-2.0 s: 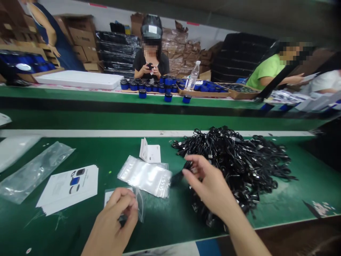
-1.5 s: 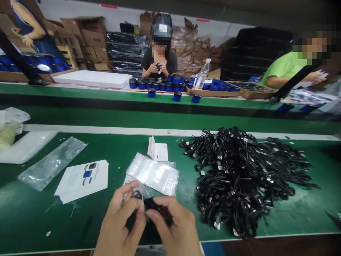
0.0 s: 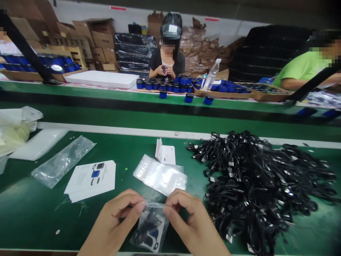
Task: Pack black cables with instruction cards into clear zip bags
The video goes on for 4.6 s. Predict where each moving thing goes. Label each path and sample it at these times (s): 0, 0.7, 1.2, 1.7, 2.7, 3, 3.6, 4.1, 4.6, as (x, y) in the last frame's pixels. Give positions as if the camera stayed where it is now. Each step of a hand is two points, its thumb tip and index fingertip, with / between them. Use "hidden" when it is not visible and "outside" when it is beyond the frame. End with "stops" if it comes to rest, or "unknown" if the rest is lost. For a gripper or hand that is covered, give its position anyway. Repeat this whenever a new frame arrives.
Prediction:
clear zip bag with card: (150, 228) (136, 244) hidden hidden hidden hidden hidden hidden hidden
coiled black cable: (148, 228) (132, 246) hidden hidden hidden hidden hidden hidden hidden
clear zip bag: hidden hidden (166, 180) (147, 203) (144, 196) (149, 195) (145, 193) (138, 193) (138, 198)
left hand: (145, 200)/(146, 213) (136, 217)/(137, 233) unknown
right hand: (166, 206)/(167, 217) (145, 224)/(138, 231) (167, 190)/(160, 184) (140, 234)/(139, 220) (156, 208)/(158, 216) (146, 215)/(153, 222) (152, 212)/(155, 223) (158, 180)/(157, 187) (159, 136)/(159, 142)

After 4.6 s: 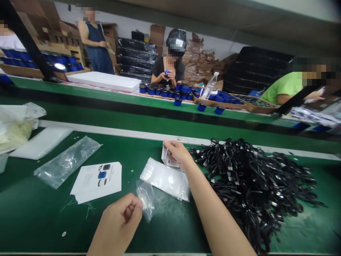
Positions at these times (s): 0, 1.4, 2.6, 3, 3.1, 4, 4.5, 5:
clear zip bag: (145, 199) (145, 168) (140, 168) (138, 179) (138, 183) (152, 172) (149, 170) (144, 170)
folded instruction card: (167, 154) hidden hidden hidden hidden (159, 212) (148, 226) (154, 218)
left hand: (142, 201)/(136, 219) (140, 178)/(141, 185) (129, 181)/(130, 186) (131, 185)/(131, 193) (130, 190)/(131, 196) (146, 182)/(147, 190) (141, 175)/(144, 185) (139, 176)/(141, 185)
right hand: (164, 140)/(163, 146) (144, 221)/(145, 197) (156, 241)/(154, 239) (156, 249)/(151, 252) outside (161, 211)/(163, 222) (151, 233)/(143, 214) (148, 228)/(149, 220)

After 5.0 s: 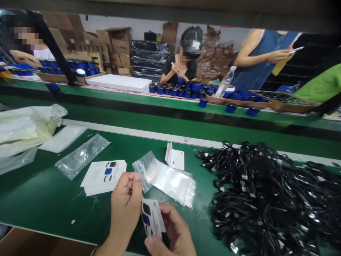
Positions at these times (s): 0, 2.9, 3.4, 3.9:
clear zip bag: (146, 170) hidden (152, 183) (149, 189)
folded instruction card: (152, 220) hidden (152, 184) (148, 189)
coiled black cable: hidden outside (169, 205) (165, 208)
right hand: (145, 230)/(148, 221) outside/(294, 255) (172, 217)/(160, 215) (166, 211)/(157, 205)

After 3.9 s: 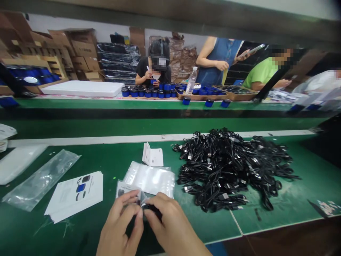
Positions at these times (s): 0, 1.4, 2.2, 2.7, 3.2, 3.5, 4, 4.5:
clear zip bag: (129, 194) (138, 234) (145, 239) (141, 225) (143, 226) (143, 221) (142, 225) (142, 232)
folded instruction card: (128, 195) (136, 241) (143, 245) (140, 227) (143, 230) (143, 225) (143, 228) (142, 235)
coiled black cable: (148, 208) (140, 226) (145, 239) (143, 224) (143, 227) (143, 221) (142, 225) (144, 233)
left hand: (138, 211)/(141, 211) (147, 221)/(148, 217) (148, 219)/(154, 240) (144, 218)/(146, 207) (140, 212)/(141, 219) (135, 203)/(136, 206) (134, 207)/(136, 212) (135, 212)/(137, 217)
right hand: (148, 210)/(140, 207) (152, 220)/(150, 215) (149, 230)/(149, 237) (154, 220)/(150, 230) (159, 211)/(154, 211) (161, 207)/(161, 219) (157, 211)/(154, 222) (153, 214)/(149, 224)

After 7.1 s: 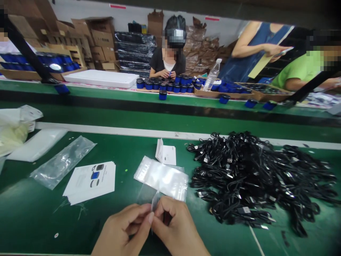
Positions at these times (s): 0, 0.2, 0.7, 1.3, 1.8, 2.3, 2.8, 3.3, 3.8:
clear zip bag: (150, 199) (148, 200) (140, 196) (136, 199) (131, 178) (133, 170) (142, 182) (141, 200) hidden
folded instruction card: hidden hidden hidden (162, 151) (144, 214) (158, 216) (152, 196) (145, 202) hidden
left hand: (156, 212)/(158, 212) (154, 211)/(153, 229) (136, 206)/(131, 224) (134, 203)/(128, 222) (128, 188)/(130, 201) (131, 189)/(132, 196) (147, 201)/(146, 213) unknown
right hand: (152, 215)/(158, 226) (149, 220)/(159, 229) (156, 210)/(154, 222) (161, 143)/(162, 148) (156, 205)/(159, 223) (154, 219)/(151, 231) (160, 210)/(154, 210) (158, 206)/(158, 210) (231, 199)/(223, 209)

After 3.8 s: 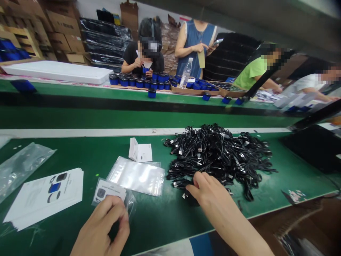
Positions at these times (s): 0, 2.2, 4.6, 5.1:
coiled black cable: (191, 193) (122, 210) hidden hidden
clear zip bag: hidden hidden (128, 187) (125, 214)
right hand: (201, 184)/(195, 194) (130, 217)/(135, 190) (136, 194)/(127, 196) (142, 204)/(141, 213)

